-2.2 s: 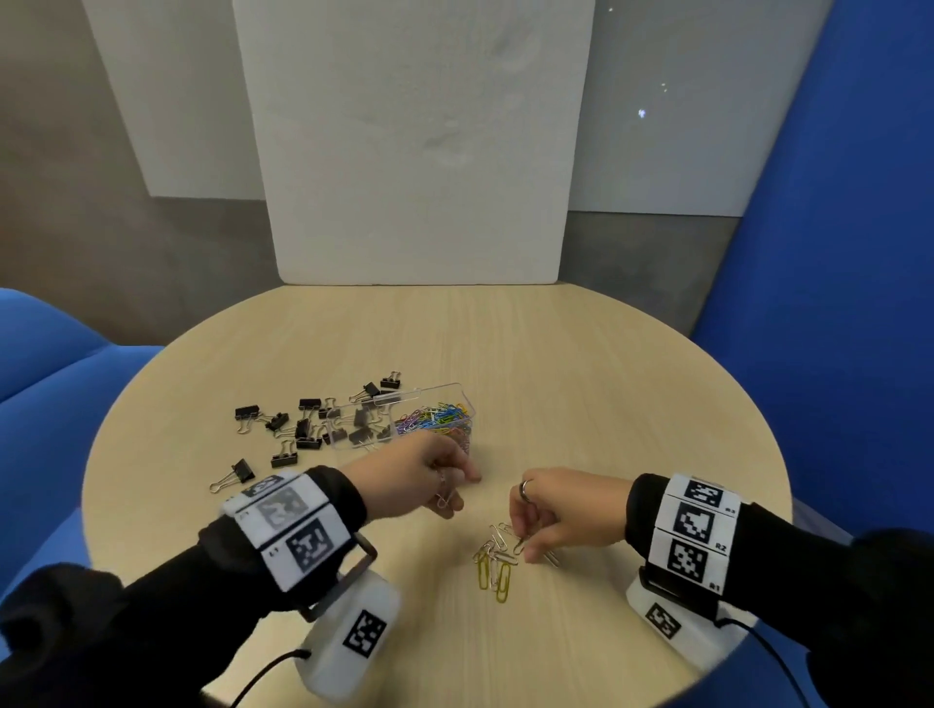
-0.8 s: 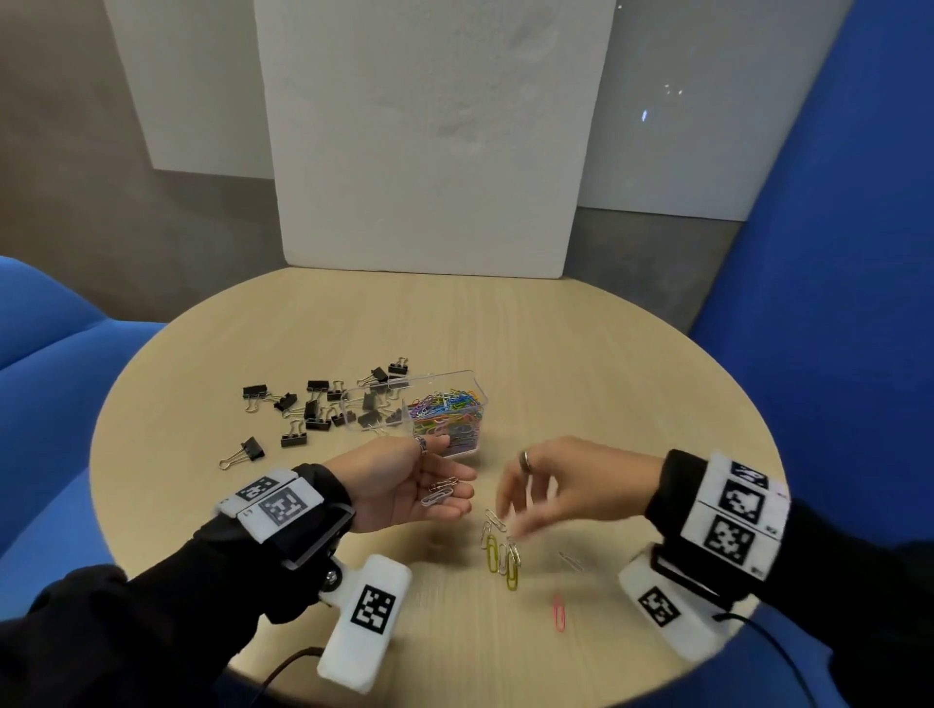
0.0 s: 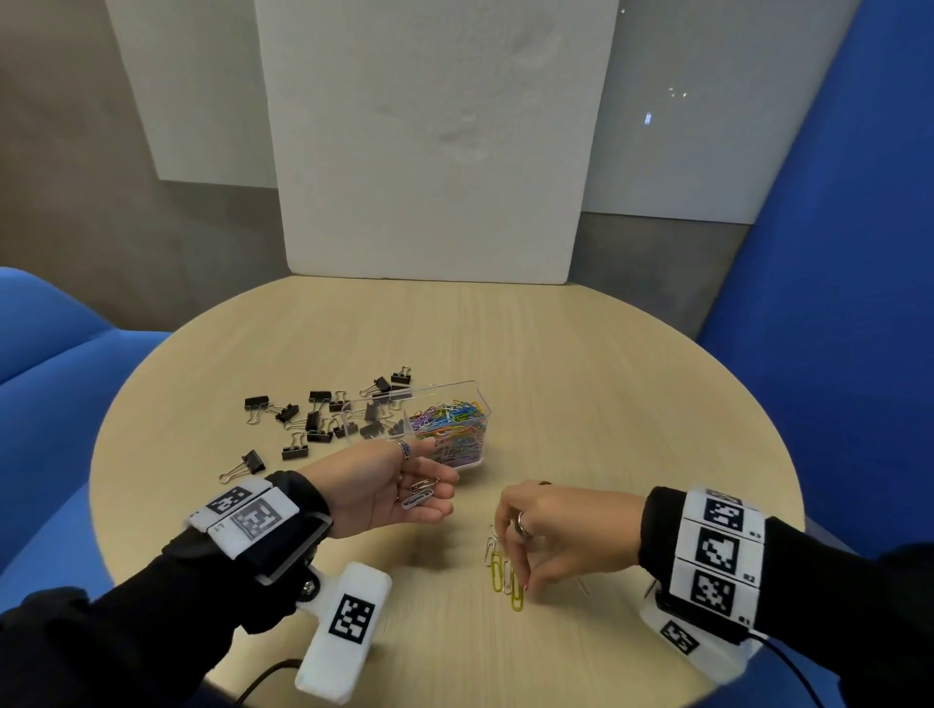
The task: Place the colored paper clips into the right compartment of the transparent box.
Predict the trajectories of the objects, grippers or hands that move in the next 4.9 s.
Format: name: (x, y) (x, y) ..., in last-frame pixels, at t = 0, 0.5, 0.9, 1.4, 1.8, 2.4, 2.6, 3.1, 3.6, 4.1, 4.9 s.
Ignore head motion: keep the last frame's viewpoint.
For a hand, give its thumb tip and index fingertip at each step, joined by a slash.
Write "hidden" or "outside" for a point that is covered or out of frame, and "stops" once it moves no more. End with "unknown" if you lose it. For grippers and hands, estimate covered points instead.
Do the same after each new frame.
bunch of colored paper clips: (417, 495) (415, 496) (420, 503) (440, 496) (439, 493) (431, 490) (425, 490) (413, 492) (396, 483) (397, 489) (424, 481)
yellow paper clip: (496, 574) (463, 564) (443, 555) (443, 555) (443, 555) (443, 555) (443, 555) (443, 555) (443, 555) (466, 556) (419, 484)
yellow paper clip: (517, 591) (480, 572) (484, 554) (443, 495) (439, 494) (431, 492) (425, 492) hidden hidden hidden hidden
pink paper clip: hidden hidden hidden hidden (441, 485) (434, 481) (427, 481) (413, 483) (395, 475) (395, 480) hidden
pale paper clip: hidden hidden hidden (523, 566) (523, 566) (522, 569) (533, 554) (516, 540) hidden hidden hidden
left hand: (438, 442)/(457, 483) (436, 445)/(453, 485) (442, 452)/(457, 491) (440, 421)/(480, 480) (442, 426)/(471, 482) (436, 424)/(465, 480) (430, 422)/(461, 478) (422, 427)/(449, 480) (404, 419)/(433, 471) (405, 425)/(431, 473) (421, 419)/(459, 467)
right hand: (518, 586)/(516, 578) (486, 566)/(481, 560) (501, 553)/(494, 552) (443, 474)/(433, 459) (576, 588)/(546, 560) (516, 559)/(510, 556) (521, 551)/(520, 554) (503, 540)/(506, 545) (447, 535)/(435, 522) (465, 545)/(466, 538) (486, 507)/(484, 495)

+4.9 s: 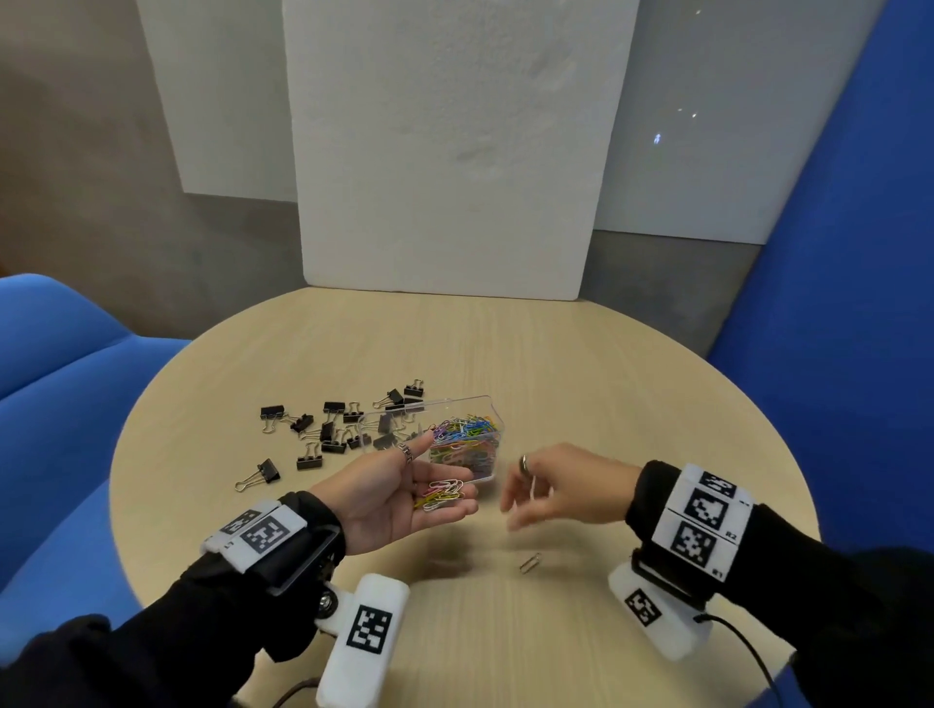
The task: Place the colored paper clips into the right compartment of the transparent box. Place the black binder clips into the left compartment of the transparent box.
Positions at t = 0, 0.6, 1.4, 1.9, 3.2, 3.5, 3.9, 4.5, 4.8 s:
transparent plastic box: (441, 436) (441, 436) (450, 447) (449, 449) (436, 446) (434, 447) (433, 452) (459, 440) (505, 420)
bunch of colored paper clips: (438, 495) (452, 494) (449, 418) (482, 426) hidden hidden hidden hidden hidden
yellow paper clip: (433, 498) (447, 498) (446, 421) hidden hidden hidden hidden hidden hidden
left hand: (437, 433)/(473, 482) (449, 429)/(486, 484) (456, 387)/(468, 398) (447, 372)/(466, 397) (428, 454)/(439, 379) (422, 462)/(421, 390) (417, 472)/(410, 401) (365, 450)/(370, 388) (305, 426)/(317, 386)
right hand: (499, 523)/(497, 510) (474, 481)/(481, 484) (488, 431)/(481, 381) (488, 440)/(477, 392) (504, 522)/(489, 508) (508, 529)/(497, 528) (451, 415)/(444, 418) (472, 442)/(460, 386) (518, 426)/(510, 375)

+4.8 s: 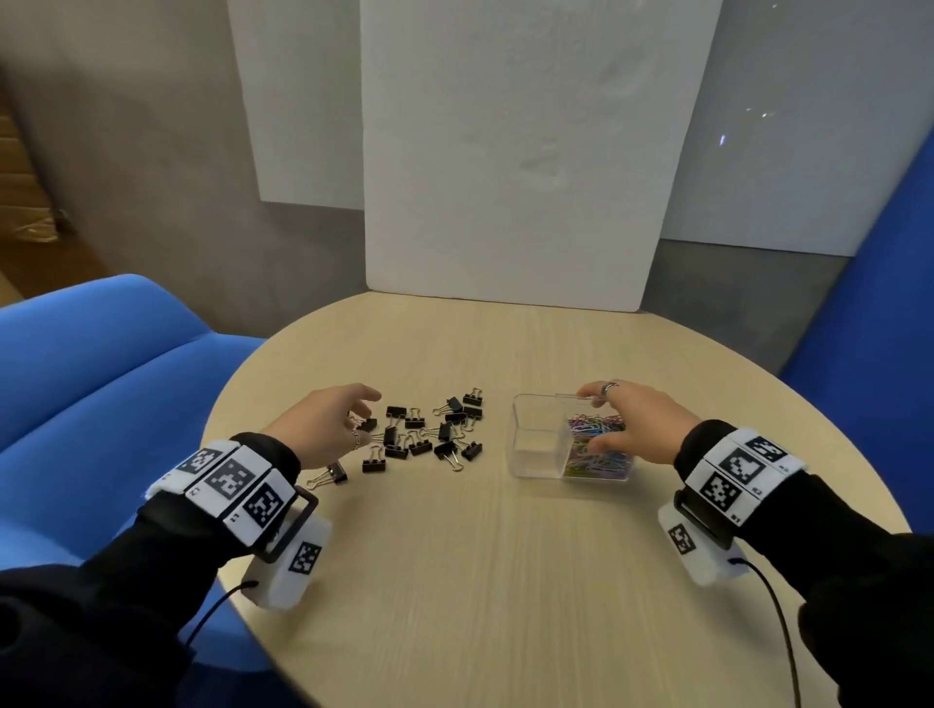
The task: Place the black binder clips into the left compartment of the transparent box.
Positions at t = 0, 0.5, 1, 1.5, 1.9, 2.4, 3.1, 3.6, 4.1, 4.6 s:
transparent plastic box: (571, 438) (579, 418) stops
black binder clip: (336, 473) (337, 469) (350, 459) (366, 447) (353, 451) (341, 454) (333, 444) (327, 453) (349, 454) (366, 468)
black binder clip: (471, 451) (471, 451) (472, 459) (439, 415) (367, 446) (357, 450) (349, 443) (342, 449) (365, 451) (380, 467)
black binder clip: hidden hidden hidden hidden hidden hidden hidden (450, 448) (463, 466) (463, 453)
left hand: (373, 431)/(384, 392) (347, 484)/(359, 435) (340, 470)/(351, 442) (373, 408)/(409, 431) (355, 406)/(396, 429) (346, 411)/(380, 432) (343, 405)/(373, 417) (335, 413)/(367, 423) (358, 415)/(387, 426) (375, 425)/(403, 438)
right hand: (583, 444)/(575, 391) (466, 426)/(455, 406) (475, 459)/(472, 449) (429, 421)/(423, 404) (413, 418)/(418, 414) (409, 437)/(408, 433) (451, 404)/(461, 390) (450, 449)/(437, 432) (460, 482)/(449, 468) (462, 464)/(451, 449)

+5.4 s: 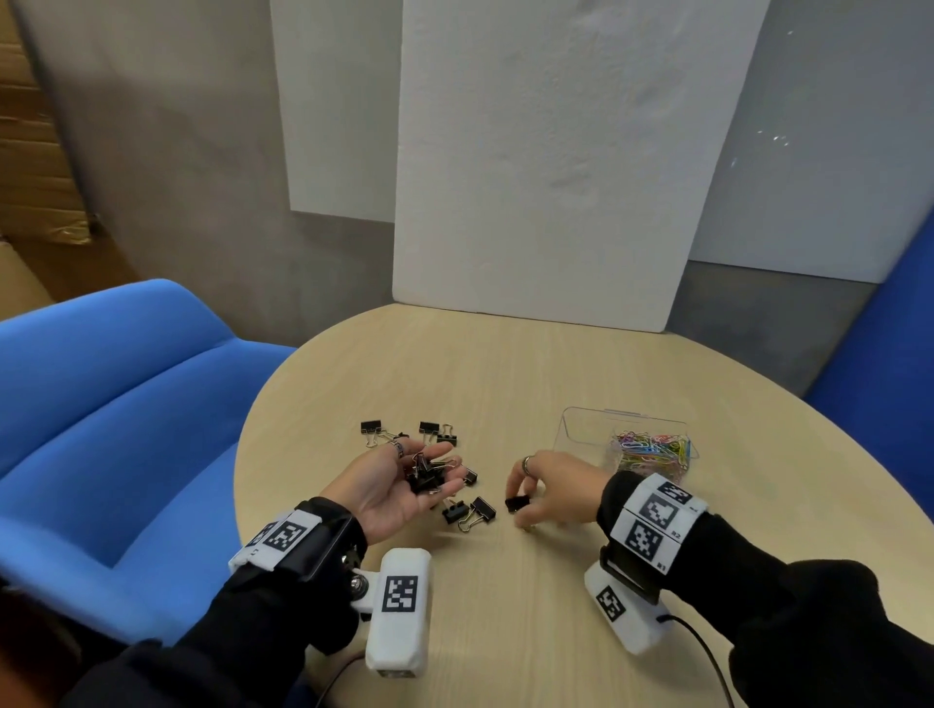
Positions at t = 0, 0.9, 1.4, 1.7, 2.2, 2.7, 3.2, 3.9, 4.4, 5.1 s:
transparent plastic box: (623, 445) (623, 445) (628, 479) (634, 481) (638, 483) (649, 487) (648, 479) (632, 462) stops
black binder clip: (422, 480) (506, 474) (571, 445) (574, 445) hidden hidden hidden hidden hidden hidden
black binder clip: (425, 470) (510, 466) (577, 443) (583, 446) hidden hidden hidden hidden hidden hidden
black binder clip: (517, 502) (519, 473) (587, 449) (595, 450) (608, 454) hidden hidden hidden hidden hidden
black binder clip: (483, 509) (483, 509) (483, 509) (483, 509) (483, 509) (483, 509) (483, 509) (481, 513) (499, 516) (427, 477)
left hand: (427, 446)/(456, 452) (523, 455)/(540, 453) (591, 435)/(599, 437) (598, 439)/(599, 448) (608, 449)/(596, 455) (573, 441)/(576, 449) (515, 427)/(508, 415) (412, 500)/(406, 467) (391, 471)/(394, 465) (414, 414)/(460, 465)
right hand: (511, 521)/(505, 501) (597, 412)/(606, 382) (641, 490)/(623, 432) (642, 492)/(623, 431) (637, 492)/(626, 436) (637, 490)/(628, 437) (650, 480)/(634, 425) (487, 528)/(474, 496) (493, 526)/(496, 506) (441, 420)/(437, 407)

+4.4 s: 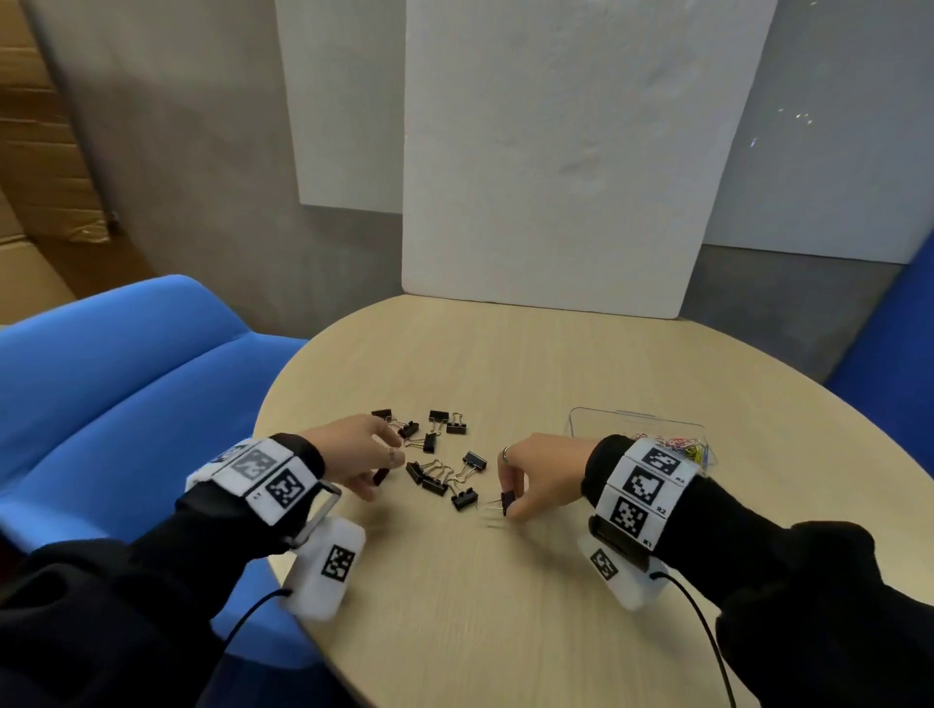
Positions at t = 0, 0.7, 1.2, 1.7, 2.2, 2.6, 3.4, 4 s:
transparent plastic box: (639, 438) (639, 438) (639, 438) (639, 438) (639, 438) (641, 467) (614, 480) (612, 482)
black binder clip: (508, 502) (436, 464) (413, 459) (434, 452) (456, 444) (491, 449) (544, 441) hidden
black binder clip: (474, 461) (474, 461) (479, 463) (436, 431) (466, 441) (500, 445) (575, 458) hidden
left hand: (400, 458)/(403, 452) (422, 402)/(469, 452) (400, 407)/(437, 441) (404, 401)/(455, 432) (467, 433)/(479, 423) (498, 439)/(513, 424) (544, 434)/(555, 440) (573, 448)/(579, 428)
right hand: (502, 512)/(505, 493) (449, 407)/(444, 395) (481, 472)/(472, 458) (419, 438)/(423, 417) (563, 446)/(581, 384) (617, 480)/(607, 420) (583, 490)/(570, 420) (586, 492)/(571, 419)

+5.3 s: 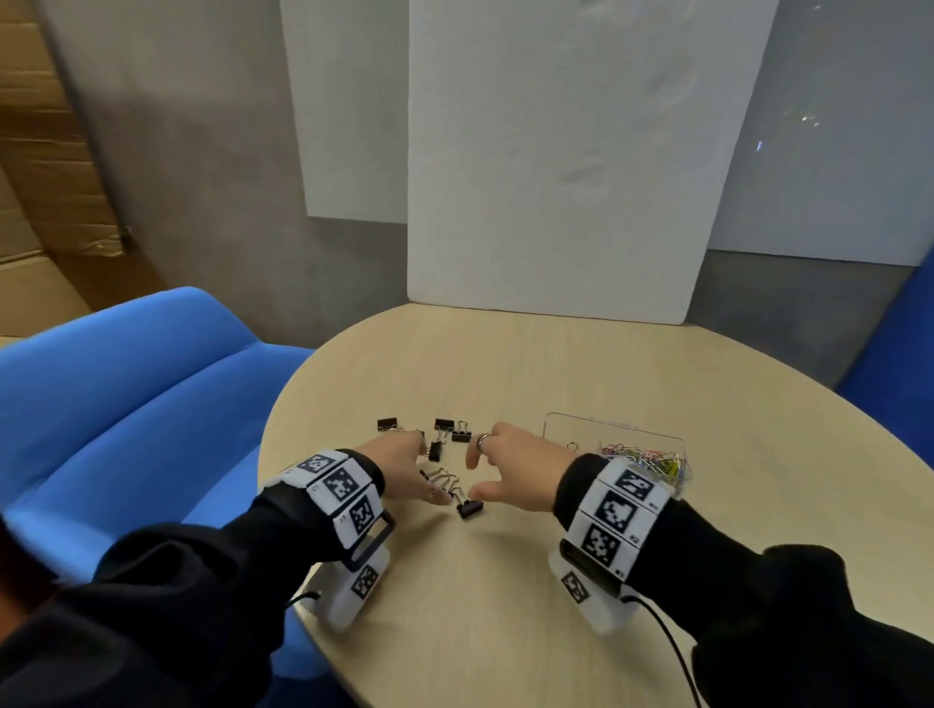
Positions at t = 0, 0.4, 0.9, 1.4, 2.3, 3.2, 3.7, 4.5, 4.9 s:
transparent plastic box: (616, 450) (616, 450) (616, 450) (616, 450) (616, 450) (616, 450) (625, 476) (634, 483) (632, 487)
black binder clip: (470, 508) (472, 493) (479, 478) hidden hidden (460, 472) (514, 452) hidden hidden
black binder clip: (445, 493) (445, 493) (445, 493) (445, 493) (460, 480) (453, 454) (514, 434) (547, 443) hidden
black binder clip: (435, 451) (435, 451) (435, 451) (436, 462) (380, 438) (449, 468) (504, 453) hidden hidden
left hand: (451, 497)/(424, 447) (448, 497)/(432, 458) (419, 468)/(421, 453) (435, 473)/(437, 435) (393, 424)/(404, 441) (455, 446)/(490, 441) (512, 418)/(549, 429) (539, 406)/(529, 435) (539, 419)/(552, 419)
right hand: (463, 492)/(466, 464) (464, 503)/(475, 484) (479, 481)/(484, 487) (458, 466)/(454, 483) (445, 497)/(447, 486) (475, 398)/(467, 378) (617, 497)/(596, 435) (603, 501)/(580, 434) (607, 500)/(585, 430)

